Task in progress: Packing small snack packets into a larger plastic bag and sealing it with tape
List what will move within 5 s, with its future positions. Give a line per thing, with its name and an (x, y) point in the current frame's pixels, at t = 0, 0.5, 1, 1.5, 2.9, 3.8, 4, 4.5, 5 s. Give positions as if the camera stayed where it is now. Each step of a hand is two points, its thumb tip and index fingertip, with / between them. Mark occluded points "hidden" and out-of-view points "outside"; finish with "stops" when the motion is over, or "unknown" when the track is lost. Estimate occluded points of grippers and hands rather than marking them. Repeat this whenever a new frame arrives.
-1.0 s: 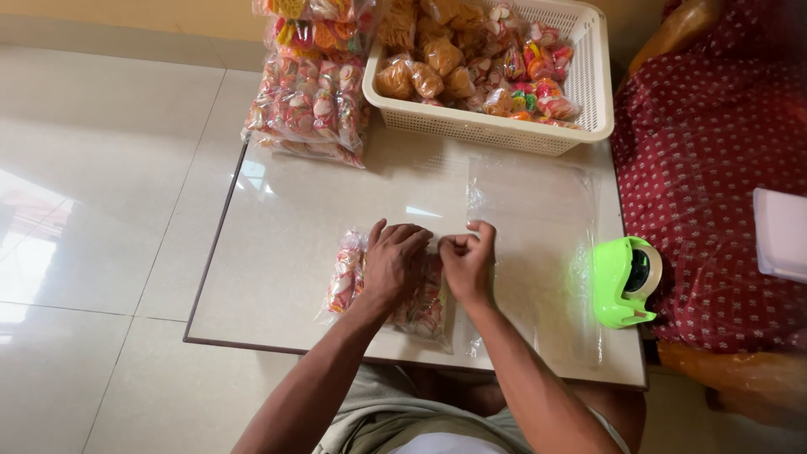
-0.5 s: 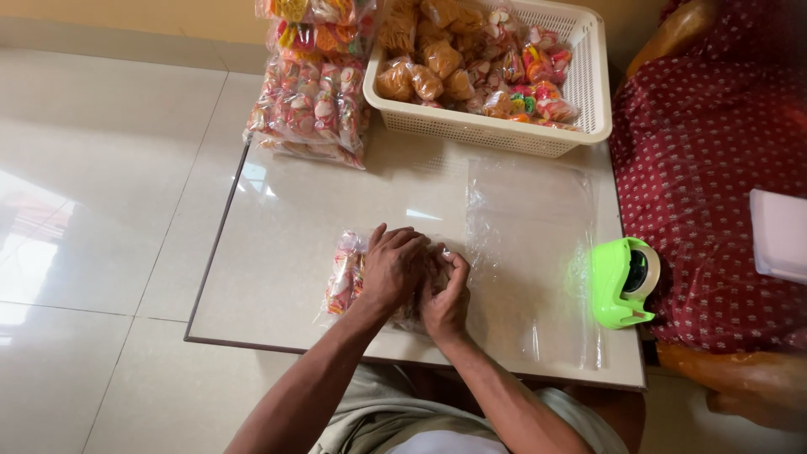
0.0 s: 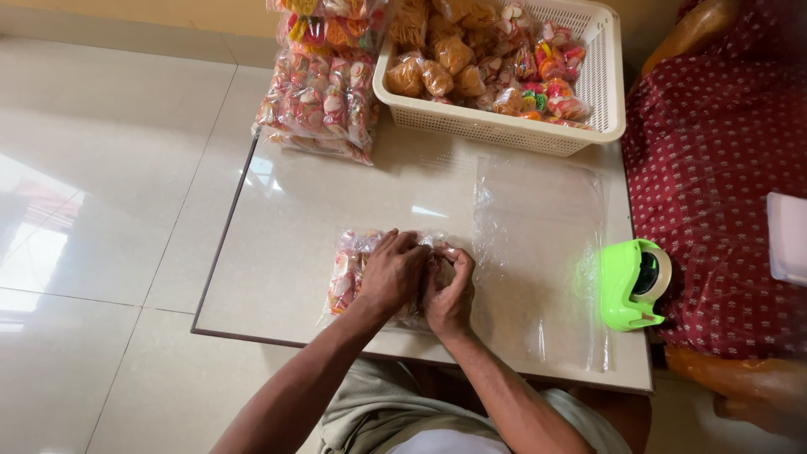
left hand: (427, 258)/(429, 252) (417, 278)/(425, 259) (421, 277)/(425, 260) (423, 276)/(425, 260) (421, 276)/(425, 253) (410, 264)/(407, 230) (389, 257)/(380, 223) (388, 259)/(378, 226) (390, 261)/(385, 229)
right hand: (433, 263)/(447, 252) (432, 264)/(440, 252) (434, 232)/(425, 251) (422, 242)/(425, 256) (443, 274)/(449, 281) (427, 259)/(447, 220) (410, 271)/(424, 235) (415, 272)/(421, 241) (390, 285)/(398, 239)

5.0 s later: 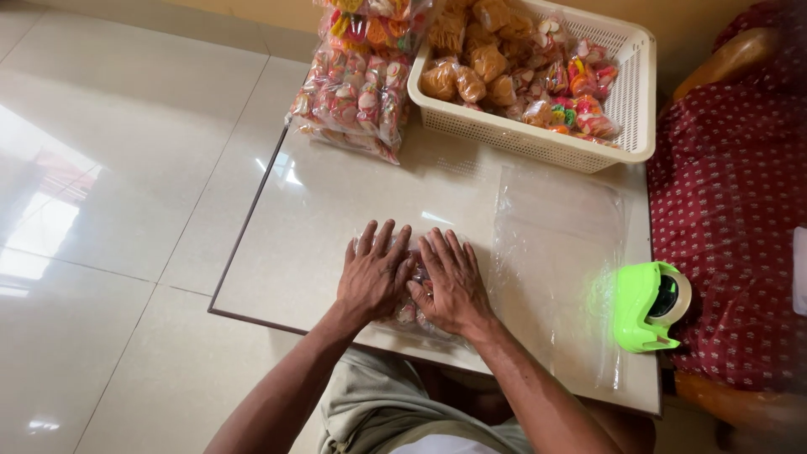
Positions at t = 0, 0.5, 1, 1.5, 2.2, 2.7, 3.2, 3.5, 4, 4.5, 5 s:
clear plastic bag of red and white snack packets: (412, 289) (412, 289) (412, 288) (412, 288) (409, 286) (422, 242) (420, 261) (424, 262) (409, 273) stops
left hand: (412, 261)/(408, 229) (411, 261)/(408, 231) (411, 262)/(408, 232) (411, 260)/(407, 231) (380, 276)/(364, 282) (350, 227)/(374, 215) (360, 265)/(344, 245) (415, 220)/(406, 199) (393, 328)/(376, 349) (393, 232)/(390, 196) (404, 219)/(392, 226)
right hand: (409, 285)/(420, 241) (414, 286)/(418, 245) (414, 286)/(417, 244) (414, 286)/(417, 243) (447, 286)/(448, 283) (466, 259)/(480, 223) (487, 316)/(498, 275) (445, 315)/(436, 320) (473, 230)/(470, 220) (458, 290)/(493, 282) (436, 287)/(480, 265)

